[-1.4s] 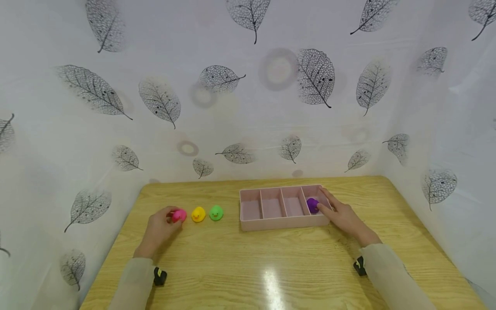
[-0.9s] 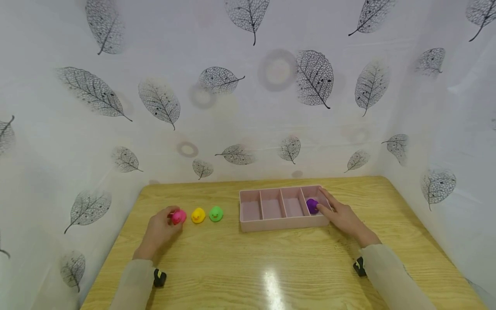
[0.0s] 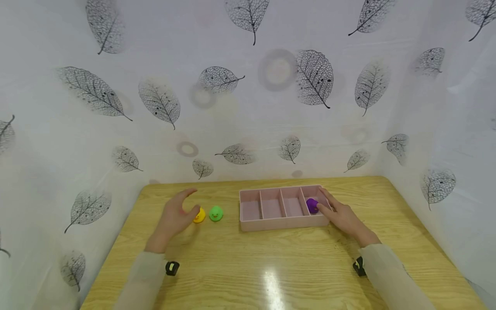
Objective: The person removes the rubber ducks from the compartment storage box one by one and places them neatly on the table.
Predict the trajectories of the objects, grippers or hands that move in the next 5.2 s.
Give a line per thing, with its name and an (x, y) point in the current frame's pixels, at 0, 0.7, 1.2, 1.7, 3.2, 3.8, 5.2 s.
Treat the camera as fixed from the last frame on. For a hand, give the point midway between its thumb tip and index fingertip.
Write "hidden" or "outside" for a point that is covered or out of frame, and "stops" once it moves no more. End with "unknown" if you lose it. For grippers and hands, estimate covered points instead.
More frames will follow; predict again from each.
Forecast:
left hand: (197, 198) (217, 196) (230, 194) (242, 192) (282, 189) (296, 191) (317, 204)

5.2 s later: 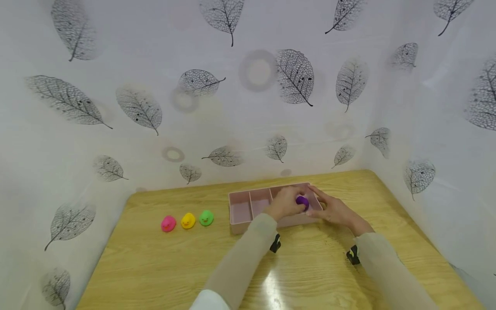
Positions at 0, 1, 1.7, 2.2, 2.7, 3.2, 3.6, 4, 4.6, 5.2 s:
purple rubber duck: (302, 202) (303, 203) (304, 200) (299, 191) (288, 187) (275, 185) (257, 182) (235, 185) (210, 189) (185, 196)
left hand: (305, 202) (306, 204) (308, 201) (302, 191) (291, 188) (277, 186) (259, 183) (235, 186) (209, 190) (183, 196)

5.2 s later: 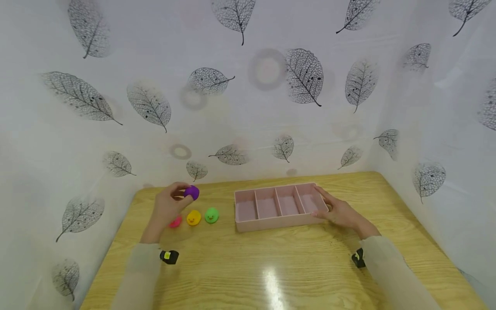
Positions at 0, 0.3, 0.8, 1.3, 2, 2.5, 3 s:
purple rubber duck: (191, 193) (180, 197) (169, 203) (162, 209) (159, 219) stops
left hand: (190, 193) (178, 196) (167, 202) (160, 208) (159, 218) stops

